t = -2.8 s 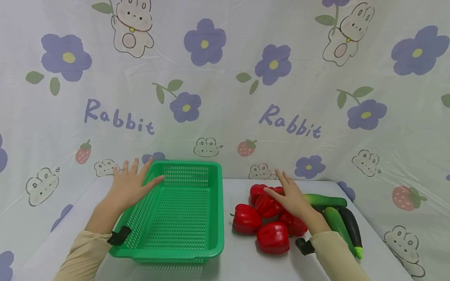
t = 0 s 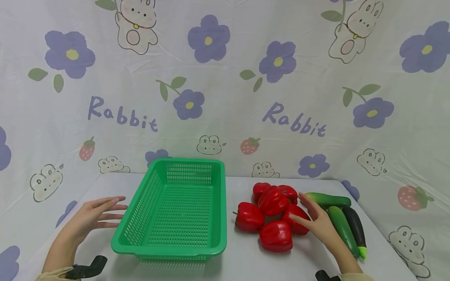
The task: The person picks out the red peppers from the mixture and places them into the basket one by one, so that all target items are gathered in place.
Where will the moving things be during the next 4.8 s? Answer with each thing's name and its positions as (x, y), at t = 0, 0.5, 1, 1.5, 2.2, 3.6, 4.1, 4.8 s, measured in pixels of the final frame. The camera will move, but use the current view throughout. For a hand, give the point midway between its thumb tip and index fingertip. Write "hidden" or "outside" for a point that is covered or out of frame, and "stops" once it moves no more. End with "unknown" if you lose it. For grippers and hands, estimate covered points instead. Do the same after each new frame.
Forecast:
red bell pepper: (296, 219) (296, 219) (296, 219) (296, 219) (297, 219) (308, 212) (311, 210) (305, 202)
left hand: (135, 193) (137, 197) (139, 198) stops

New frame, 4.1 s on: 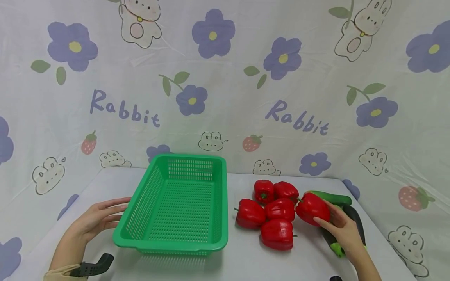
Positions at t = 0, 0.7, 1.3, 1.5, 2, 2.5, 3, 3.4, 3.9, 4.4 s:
red bell pepper: (313, 209) (307, 201) (295, 193) (290, 191) (279, 185) (266, 179) (250, 174) (238, 170) (226, 167) (214, 166)
right hand: (315, 202) (309, 194) (298, 187) (294, 186) (283, 180) (271, 175) (257, 170) (245, 167) (235, 163) (225, 162)

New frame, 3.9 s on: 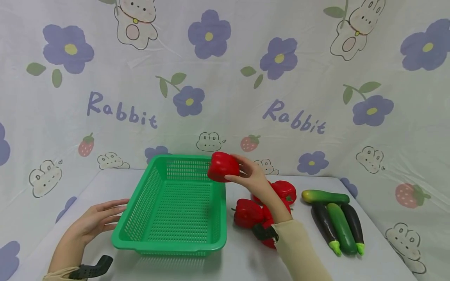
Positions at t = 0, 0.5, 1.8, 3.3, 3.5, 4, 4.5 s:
red bell pepper: (224, 167) (212, 166) (189, 170) (163, 201) (161, 206) (160, 220) (163, 228)
right hand: (233, 163) (222, 162) (201, 165) (175, 192) (174, 195) (172, 207) (173, 213)

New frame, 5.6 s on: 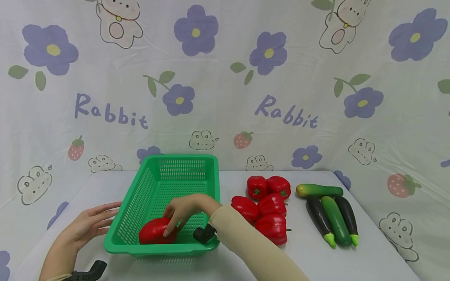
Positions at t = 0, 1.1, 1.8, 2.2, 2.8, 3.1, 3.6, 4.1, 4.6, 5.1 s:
right hand: (174, 219) (169, 218) (166, 208) (171, 206) (180, 201) (188, 200) (204, 198) (217, 196) (229, 197) (241, 201)

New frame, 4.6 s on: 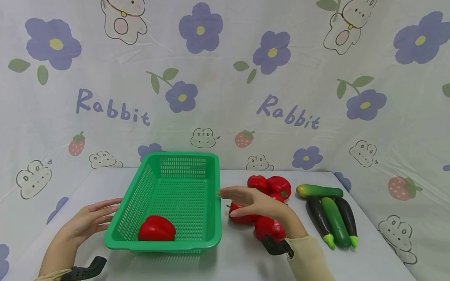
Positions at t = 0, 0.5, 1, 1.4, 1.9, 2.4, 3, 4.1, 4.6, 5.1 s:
right hand: (230, 196) (242, 199) (254, 202) (263, 202) (273, 202) (278, 204) (282, 207) (277, 217) stops

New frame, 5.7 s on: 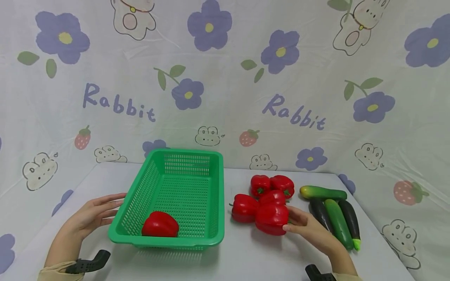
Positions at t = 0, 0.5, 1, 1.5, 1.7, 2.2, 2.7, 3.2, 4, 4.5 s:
red bell pepper: (271, 219) (266, 205) (259, 193) (246, 184) (242, 181) (235, 182) (226, 179) (216, 176) (203, 173) (193, 173)
right hand: (280, 208) (275, 198) (268, 187) (257, 179) (254, 177) (247, 177) (237, 174) (228, 171) (217, 168) (208, 168)

